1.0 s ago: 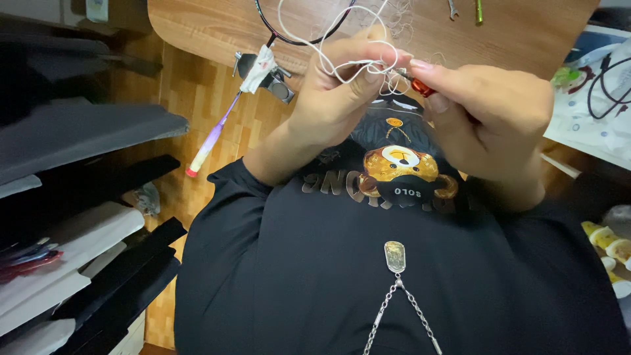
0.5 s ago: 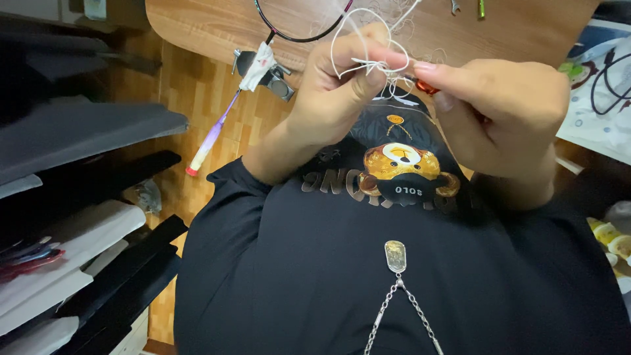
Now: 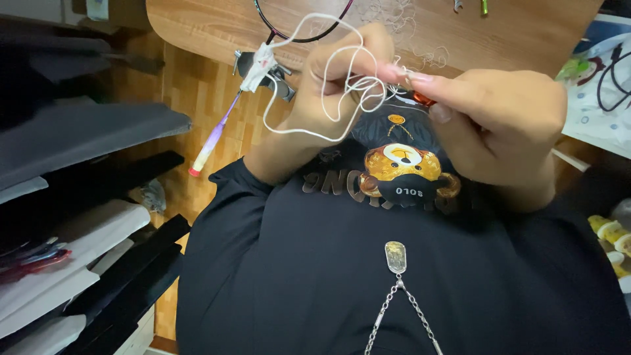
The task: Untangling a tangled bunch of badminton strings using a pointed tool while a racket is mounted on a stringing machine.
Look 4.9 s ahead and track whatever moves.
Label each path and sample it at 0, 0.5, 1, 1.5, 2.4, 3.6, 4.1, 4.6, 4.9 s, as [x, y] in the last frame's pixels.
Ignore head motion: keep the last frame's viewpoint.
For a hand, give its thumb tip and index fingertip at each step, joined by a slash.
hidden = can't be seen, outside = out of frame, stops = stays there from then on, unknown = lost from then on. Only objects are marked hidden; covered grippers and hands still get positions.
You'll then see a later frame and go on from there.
tangled white badminton string: [363, 89] [364, 92] [371, 102] [379, 113] [405, 116] [395, 83] [423, 67] [394, 40] [363, 22]
red-handled awl: [422, 98] [423, 101] [421, 101] [427, 110] hidden [541, 102] [568, 61] [507, 61] [474, 60]
left hand: [385, 92]/[395, 85] [387, 104]/[394, 89] [392, 93]/[401, 83] [404, 109]/[405, 86] [405, 101]/[405, 83] [370, 74]/[367, 90] [378, 71]/[371, 87] [376, 54]/[385, 41] [360, 42]/[370, 33]
right hand: [430, 100]/[418, 79] [433, 104]/[423, 83] [432, 104]/[423, 85] [436, 114]/[429, 86] [444, 132]/[426, 103] [573, 118]/[511, 133] [597, 43]/[551, 105] [454, 64]/[437, 48] [436, 66]/[443, 60]

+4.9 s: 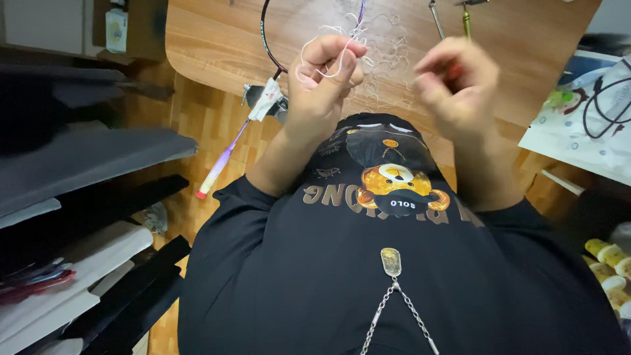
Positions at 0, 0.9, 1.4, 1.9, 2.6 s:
tangled white badminton string: [352, 41] [396, 69] [397, 69] [392, 53] [401, 56]
red-handled awl: [453, 72] [466, 69] [471, 57] [468, 48] [462, 53]
left hand: [350, 59]/[358, 51] [386, 78]/[365, 95] [380, 80]/[387, 75] [384, 72]/[364, 39] [396, 66]/[393, 55]
right hand: [419, 78]/[425, 73] [413, 58]/[445, 84] [424, 49]/[451, 74] [421, 45]/[447, 67] [444, 42]/[433, 79]

